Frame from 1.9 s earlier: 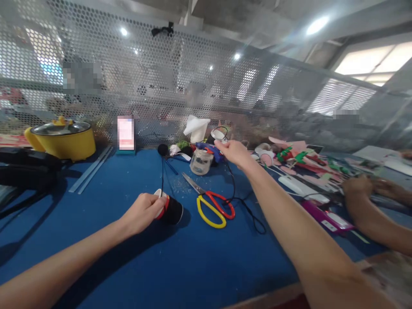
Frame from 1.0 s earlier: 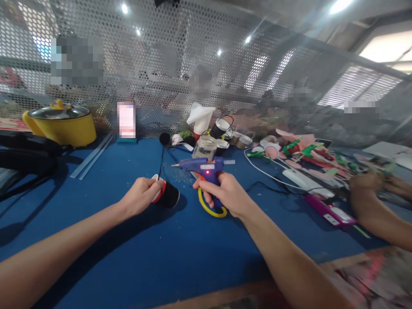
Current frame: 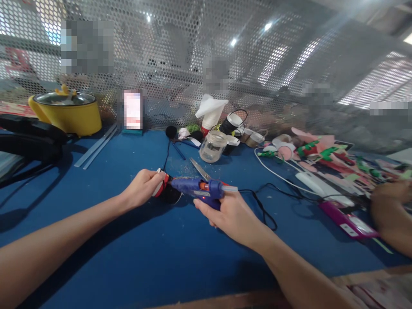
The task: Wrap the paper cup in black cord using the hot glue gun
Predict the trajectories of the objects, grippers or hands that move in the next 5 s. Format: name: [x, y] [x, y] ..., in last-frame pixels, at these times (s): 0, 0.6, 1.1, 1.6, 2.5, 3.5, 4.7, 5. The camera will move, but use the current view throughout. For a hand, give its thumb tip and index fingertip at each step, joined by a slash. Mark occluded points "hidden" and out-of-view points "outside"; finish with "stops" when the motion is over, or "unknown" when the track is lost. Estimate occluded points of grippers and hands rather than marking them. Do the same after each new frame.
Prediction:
blue hot glue gun: [202, 189] [205, 186] [204, 185] [205, 184] [205, 188] [203, 193] [197, 204] [198, 202]
right hand: [196, 200]/[202, 209] [197, 199]/[199, 205] [197, 196]/[199, 202] [197, 196]/[200, 203] [198, 200]/[200, 206] [199, 204]/[202, 214] [195, 212]/[200, 219] [196, 211]/[197, 214]

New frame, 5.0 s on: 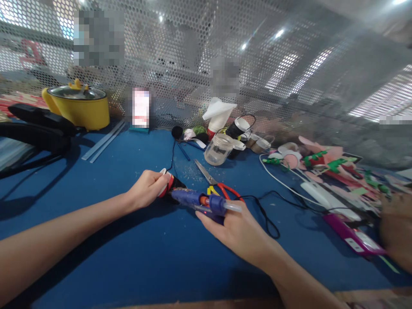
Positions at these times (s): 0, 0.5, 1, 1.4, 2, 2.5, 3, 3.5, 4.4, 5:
paper cup with black wrapping and red band: [171, 186] [173, 190] [174, 190] [175, 190] [175, 190] [174, 190] [171, 189] [173, 188] [172, 188] [179, 191]
blue hot glue gun: [203, 203] [211, 185] [211, 182] [212, 183] [213, 183] [213, 185] [210, 192] [236, 152] [227, 131] [238, 138]
black cord: [173, 159] [173, 159] [173, 159] [173, 159] [173, 159] [173, 159] [173, 159] [173, 159] [173, 159] [177, 171]
right hand: [200, 211]/[201, 214] [203, 197]/[204, 202] [204, 195]/[205, 202] [203, 195]/[205, 203] [205, 197]/[206, 206] [205, 197]/[206, 205] [203, 203]/[206, 212] [226, 159]/[229, 163] [230, 135]/[228, 145] [177, 162]/[171, 164]

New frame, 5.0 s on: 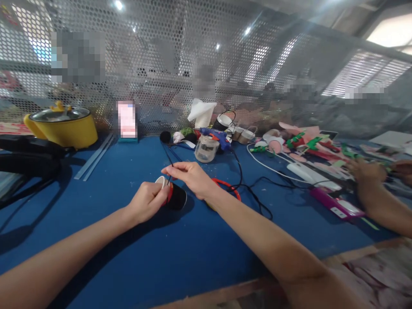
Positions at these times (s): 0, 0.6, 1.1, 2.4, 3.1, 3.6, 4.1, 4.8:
paper cup with black wrapping and red band: [174, 195] [172, 199] [175, 200] [178, 201] [175, 200] [170, 191] [172, 186] [172, 192]
black cord: [170, 176] [177, 176] [179, 177] [175, 173] [174, 176] [159, 165] stops
left hand: [169, 186]/[159, 202] [168, 180]/[164, 195] [171, 182]/[165, 198] [169, 188]/[155, 206] [168, 184]/[157, 203] [164, 175]/[164, 188] [163, 171]/[166, 186] [171, 177]/[169, 194]
right hand: [168, 168]/[163, 170] [182, 159]/[178, 165] [181, 159]/[178, 166] [171, 175]/[172, 184] [169, 180]/[174, 189] [180, 162]/[178, 176] [175, 203]/[173, 175] [174, 206]/[174, 180]

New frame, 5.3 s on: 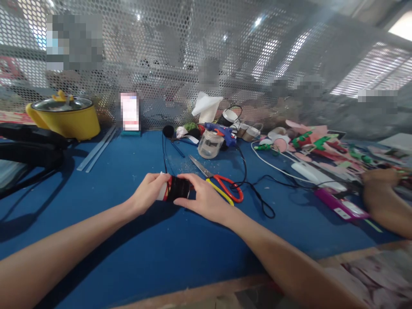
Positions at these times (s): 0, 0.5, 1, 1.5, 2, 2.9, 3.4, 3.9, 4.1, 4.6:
paper cup with black wrapping and red band: [176, 189] [173, 189] [172, 189] [170, 186] [167, 186] [166, 184] [166, 185] stops
blue hot glue gun: [223, 131] [220, 130] [224, 122] [212, 168] [199, 187] [196, 195] [196, 196] [198, 191] [201, 187] [201, 189]
left hand: [171, 174]/[169, 188] [170, 177]/[162, 190] [170, 175]/[163, 189] [166, 172]/[163, 184] [166, 172]/[164, 183] [165, 172]/[163, 182] [165, 172]/[162, 183] [166, 172]/[163, 184] stops
right hand: [175, 202]/[176, 178] [225, 125]/[230, 132] [222, 129]/[223, 132] [205, 181]/[206, 189] [193, 195]/[198, 199] [192, 201]/[197, 205] [193, 203]/[197, 205] [194, 198]/[202, 203] stops

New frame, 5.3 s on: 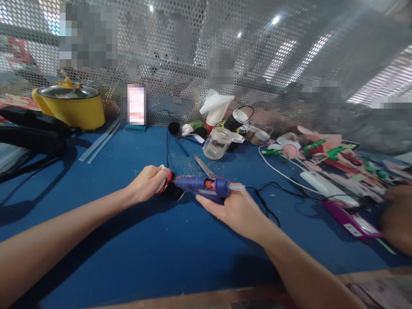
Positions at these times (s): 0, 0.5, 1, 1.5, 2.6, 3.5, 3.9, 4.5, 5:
blue hot glue gun: [207, 185] [209, 180] [208, 180] [200, 194] [208, 182] [206, 175] [208, 176] [209, 178] [216, 172]
right hand: [200, 195]/[208, 202] [202, 189]/[212, 200] [201, 190]/[210, 200] [196, 201]/[205, 208] [200, 191]/[204, 198] [200, 186]/[208, 200] [201, 186]/[206, 199] [203, 187]/[209, 200] [207, 185]/[214, 196]

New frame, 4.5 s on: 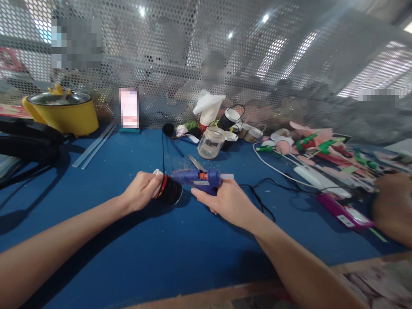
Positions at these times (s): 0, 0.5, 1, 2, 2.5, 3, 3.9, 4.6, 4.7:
blue hot glue gun: [201, 179] [208, 172] [230, 124] [222, 132] stops
black cord: [164, 158] [164, 158] [164, 158] [164, 158] [169, 169] [173, 167] [176, 170] stops
left hand: [163, 174]/[154, 194] [163, 173]/[153, 190] [162, 173]/[151, 189] [165, 175]/[155, 194] [164, 172]/[154, 188] [161, 171]/[156, 182] [169, 175]/[163, 191] [169, 176]/[157, 194] [168, 176]/[156, 195]
right hand: [196, 188]/[202, 200] [200, 186]/[207, 197] [224, 132]/[223, 136] [174, 155]/[177, 168] [170, 158]/[170, 163] [178, 150]/[179, 156] [178, 152]/[180, 159] [174, 159]/[177, 165] [173, 160]/[176, 167]

